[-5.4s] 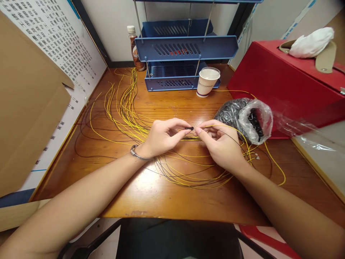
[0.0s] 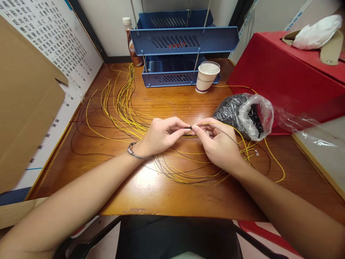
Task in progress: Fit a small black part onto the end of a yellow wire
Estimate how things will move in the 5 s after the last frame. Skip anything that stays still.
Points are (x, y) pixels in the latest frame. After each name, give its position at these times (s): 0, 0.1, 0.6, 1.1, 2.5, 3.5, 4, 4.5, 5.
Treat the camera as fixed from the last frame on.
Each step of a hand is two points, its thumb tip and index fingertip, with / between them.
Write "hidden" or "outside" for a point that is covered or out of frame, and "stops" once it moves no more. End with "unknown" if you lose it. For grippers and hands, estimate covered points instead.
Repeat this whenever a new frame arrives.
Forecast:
yellow and black wire pair: (233, 129) (233, 130) (236, 134) (236, 132) (234, 137) (235, 137) (234, 138) (233, 143) (233, 144)
right hand: (193, 128)/(192, 129) (193, 128)/(192, 129) (195, 128)/(191, 127) (196, 126)/(198, 127) (193, 129)/(194, 131) (198, 125)/(200, 132) (196, 126)/(197, 130) stops

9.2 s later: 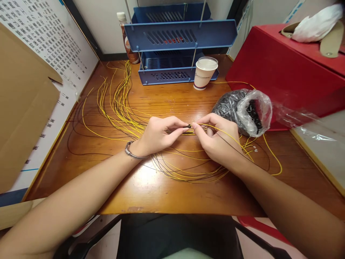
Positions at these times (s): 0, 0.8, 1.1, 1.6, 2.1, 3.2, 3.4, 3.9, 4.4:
yellow and black wire pair: (232, 138) (229, 146) (229, 145) (229, 146) (228, 141) (230, 133) stops

